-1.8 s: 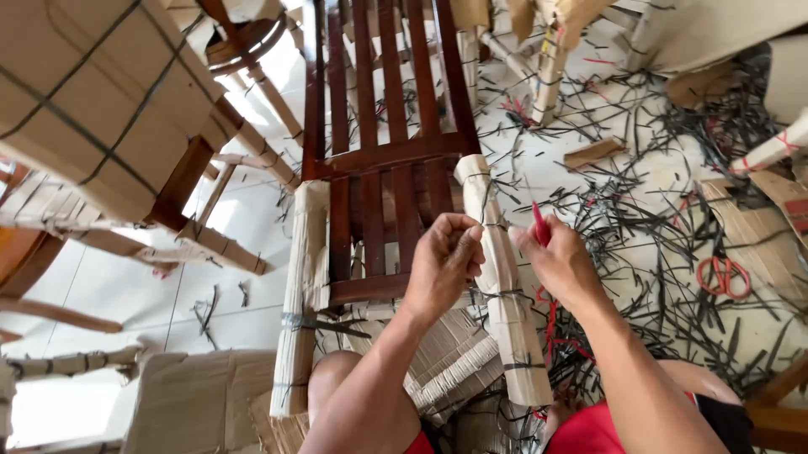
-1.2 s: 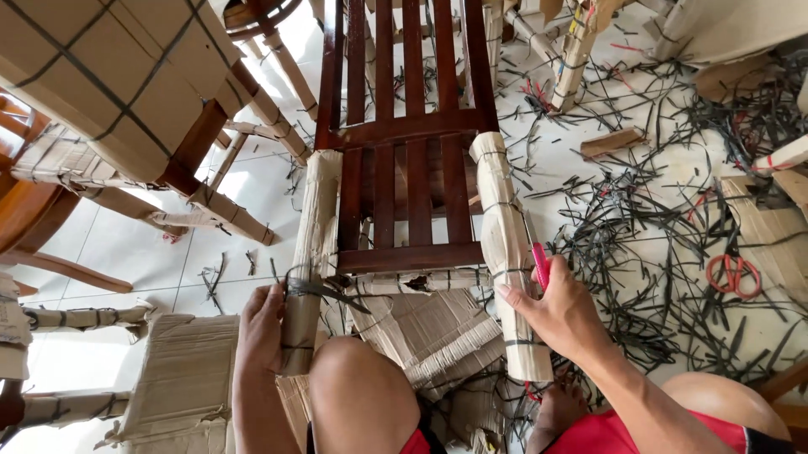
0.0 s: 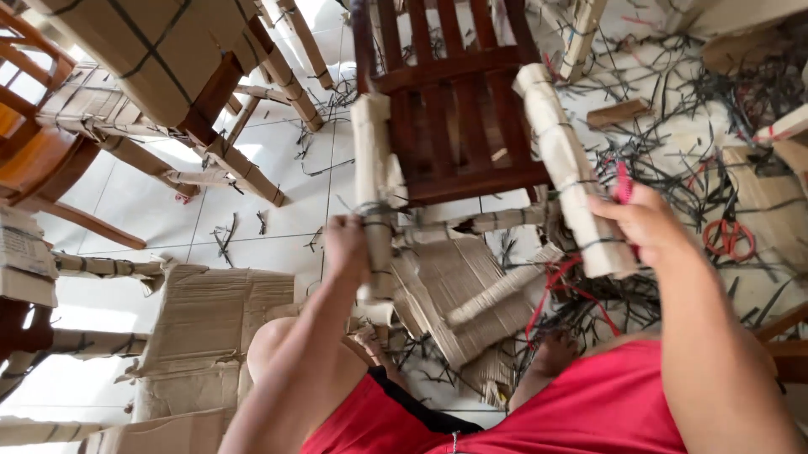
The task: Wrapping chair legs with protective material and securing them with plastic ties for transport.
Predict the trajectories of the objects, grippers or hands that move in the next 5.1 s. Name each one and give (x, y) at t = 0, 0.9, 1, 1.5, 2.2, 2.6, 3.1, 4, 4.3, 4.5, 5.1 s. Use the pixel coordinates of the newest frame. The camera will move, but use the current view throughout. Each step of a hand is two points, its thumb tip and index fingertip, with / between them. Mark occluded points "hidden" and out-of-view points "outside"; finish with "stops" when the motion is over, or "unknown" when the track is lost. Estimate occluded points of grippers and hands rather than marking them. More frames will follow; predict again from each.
dark wooden slatted chair with cardboard-wrapped legs: (452, 88) (507, 79) stops
pink utility knife with red cord: (622, 183) (614, 211) (657, 191) (759, 258) (500, 118) (485, 126) (478, 121) (486, 154) (484, 151) (478, 148) (472, 150)
black plastic tie strip: hidden (431, 242) (427, 247) (453, 208) (450, 115) (451, 123) (449, 122) (470, 171) (466, 164) (465, 170) (468, 179)
left hand: (353, 216)/(357, 222) (398, 203)/(405, 207) (391, 204)/(397, 213) (428, 172)/(432, 176) (433, 142)/(421, 139) (458, 164)/(436, 153) (420, 125)/(451, 152) (467, 176)/(415, 155) (421, 146)/(454, 170) (426, 155)/(452, 165) (451, 189)/(461, 191)
right hand: (595, 205)/(601, 199) (578, 214)/(566, 215) (612, 193)/(596, 202) (697, 268)/(653, 278) (475, 126)/(478, 138) (471, 136)/(478, 142) (470, 135)/(478, 142) (486, 169)/(499, 180) (485, 166)/(496, 180) (478, 165)/(490, 177) (471, 167)/(482, 179)

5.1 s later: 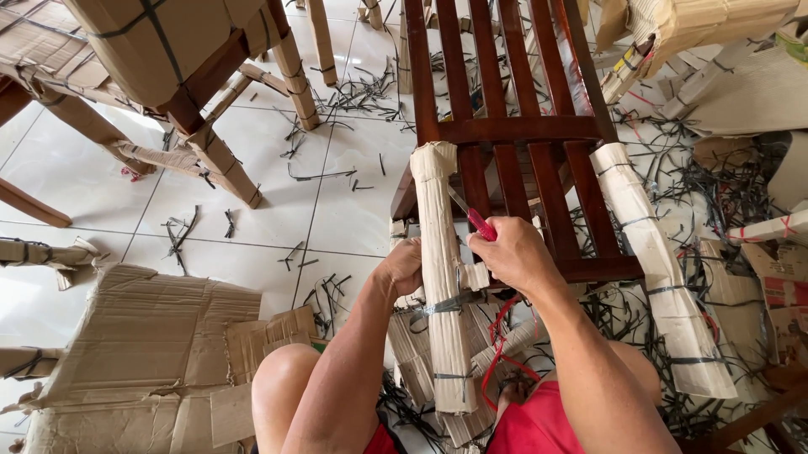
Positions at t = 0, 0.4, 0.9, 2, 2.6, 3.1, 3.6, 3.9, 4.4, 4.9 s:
pink utility knife with red cord: (477, 221) (482, 220) (473, 251) (453, 224) (460, 234) (466, 211) (459, 229) (469, 228) (473, 217) (456, 210)
black plastic tie strip: (462, 242) (406, 239) (397, 250) (442, 240) (444, 246) (437, 252) (442, 246) (427, 242) (447, 234) (440, 233)
left hand: (439, 244)/(449, 246) (434, 249)/(428, 243) (379, 250)/(385, 239) (438, 238)/(429, 231) (445, 242)/(446, 243) (447, 239)/(444, 269) (438, 236)/(441, 249) (435, 252)/(439, 243) (429, 237)/(442, 231) (430, 238)/(440, 231)
right hand: (474, 240)/(483, 253) (481, 240)/(484, 249) (483, 265)/(494, 283) (437, 245)/(434, 247) (460, 257)/(447, 241) (448, 222)/(442, 222) (452, 245)/(461, 260) (462, 245)/(470, 264) (460, 230)/(453, 229) (439, 226)/(434, 222)

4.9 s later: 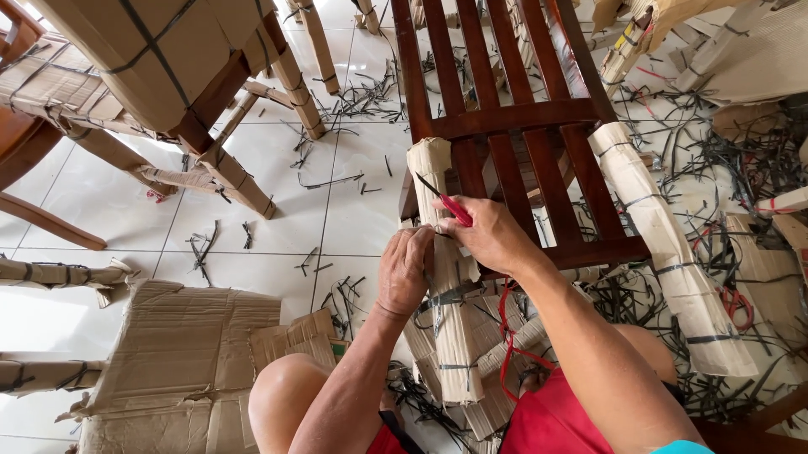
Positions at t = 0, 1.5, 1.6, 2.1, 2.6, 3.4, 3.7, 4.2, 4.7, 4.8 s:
pink utility knife with red cord: (452, 207) (440, 224) (458, 214) (454, 203) (451, 216) (427, 226) (431, 226) (434, 226) (441, 219) (442, 218)
black plastic tie strip: (437, 231) (382, 226) (384, 228) (439, 231) (436, 235) (433, 242) stops
left hand: (427, 236)/(436, 229) (422, 215)/(426, 235) (431, 222)/(431, 235) (446, 238)/(448, 240) (428, 226)/(426, 231) (425, 234)/(406, 211) (426, 238)/(404, 210) (423, 238)/(397, 207) (423, 243)/(427, 236) (428, 246)/(433, 236)
right hand: (437, 224)/(432, 221) (452, 234)/(456, 236) (458, 227)/(460, 235) (441, 214)/(438, 207) (450, 231)/(455, 235) (441, 233)/(443, 236) (443, 237)/(453, 241) stops

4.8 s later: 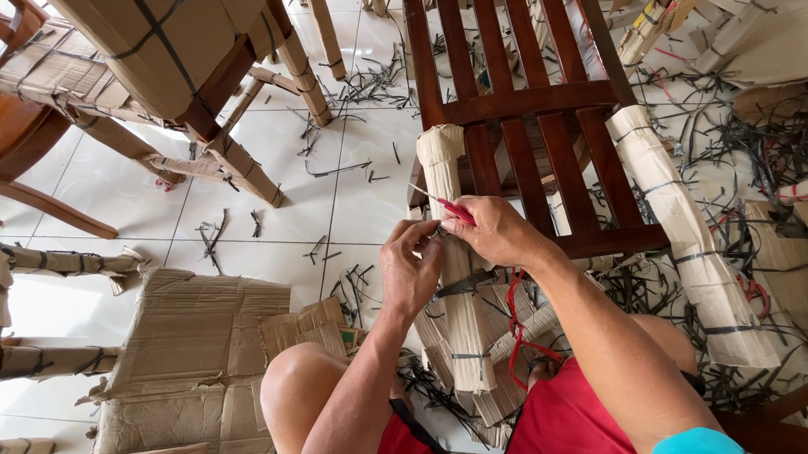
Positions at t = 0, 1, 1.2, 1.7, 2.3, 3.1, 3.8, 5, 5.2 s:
pink utility knife with red cord: (452, 208) (476, 207) (506, 184) (455, 232) (491, 181) (623, 157) (629, 151) (533, 182) (538, 179)
black plastic tie strip: (437, 231) (449, 230) (451, 220) (423, 221) (451, 228) stops
long black plastic tie strip: (462, 285) (462, 285) (462, 285) (462, 285) (458, 291) (492, 180) (513, 175) (486, 197) (483, 189)
left hand: (437, 237)/(442, 227) (446, 242)/(452, 211) (438, 218)/(444, 215) (423, 208)/(431, 215) (435, 317)/(432, 306) (375, 223)/(380, 241) (432, 210)/(429, 219) (458, 194)/(452, 203) (442, 182)/(441, 195)
right hand: (448, 226)/(461, 237) (469, 226)/(478, 244) (486, 201)/(494, 217) (453, 238)/(465, 228) (476, 198)/(485, 189) (579, 154)/(581, 166) (588, 153)/(587, 168) (513, 183)/(506, 182) (517, 190)/(512, 205)

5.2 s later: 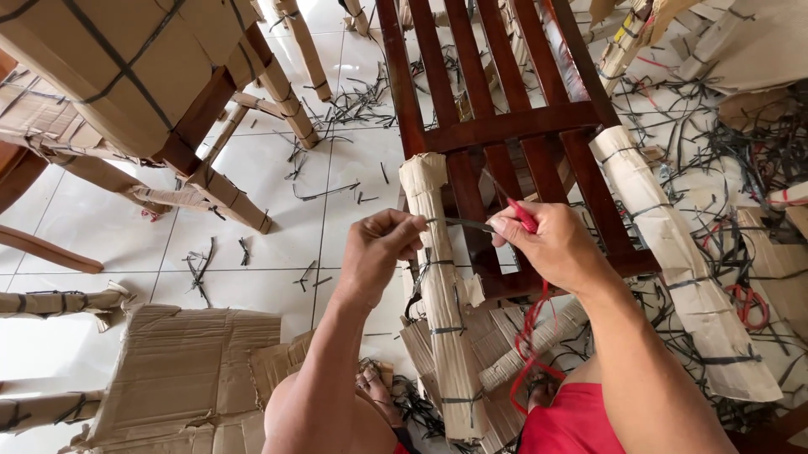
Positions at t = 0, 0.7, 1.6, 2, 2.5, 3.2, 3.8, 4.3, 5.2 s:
pink utility knife with red cord: (519, 212) (488, 221) (479, 233) (472, 239) (473, 239) (481, 231) (475, 239) stops
long black plastic tie strip: (465, 223) (447, 231) (449, 228) (439, 218) (444, 226) (446, 229) (451, 220) (447, 226) (448, 227)
left hand: (423, 217)/(423, 229) (437, 230)/(425, 213) (449, 247)/(425, 219) (446, 251)/(425, 220) (446, 246)/(419, 230) (444, 249)/(417, 232) (447, 249)/(452, 242) (440, 251)/(451, 249) (446, 255)/(454, 255)
right hand: (499, 224)/(495, 238) (463, 239)/(459, 246) (464, 245)/(461, 249) (457, 246)/(467, 256) (460, 243)/(464, 250) stops

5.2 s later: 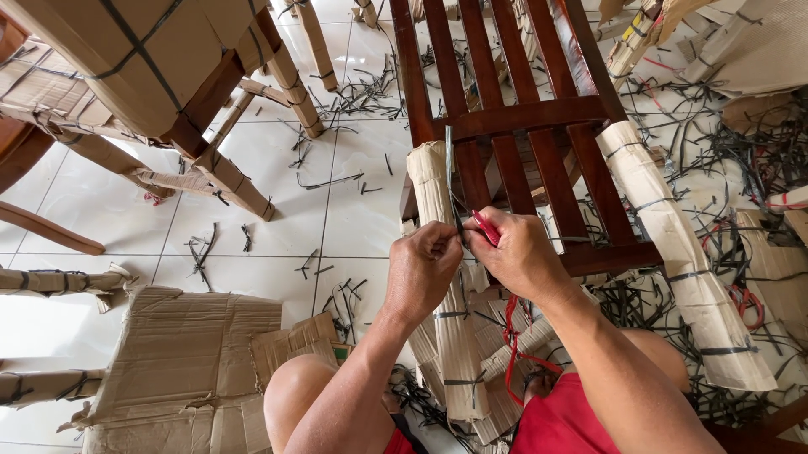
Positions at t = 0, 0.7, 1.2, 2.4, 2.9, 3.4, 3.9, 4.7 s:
pink utility knife with red cord: (484, 224) (488, 225) (635, 175) (535, 213) (477, 212) (460, 204) (468, 180) (441, 160)
long black plastic tie strip: (454, 214) (455, 213) (460, 205) (498, 206) (505, 174) (499, 165) (490, 149) (507, 139)
left hand: (452, 241)/(459, 241) (445, 237)/(451, 244) (334, 214)/(336, 216) (400, 214)/(401, 218) (440, 232)/(453, 239) (429, 214)/(438, 219) (392, 187)/(401, 193) (409, 207)/(415, 220)
right hand: (469, 234)/(467, 236) (471, 230)/(466, 229) (606, 162)/(612, 165) (518, 223)/(531, 230) (481, 229)/(489, 226) (458, 219)/(469, 218) (478, 201)/(486, 199) (453, 178)/(463, 171)

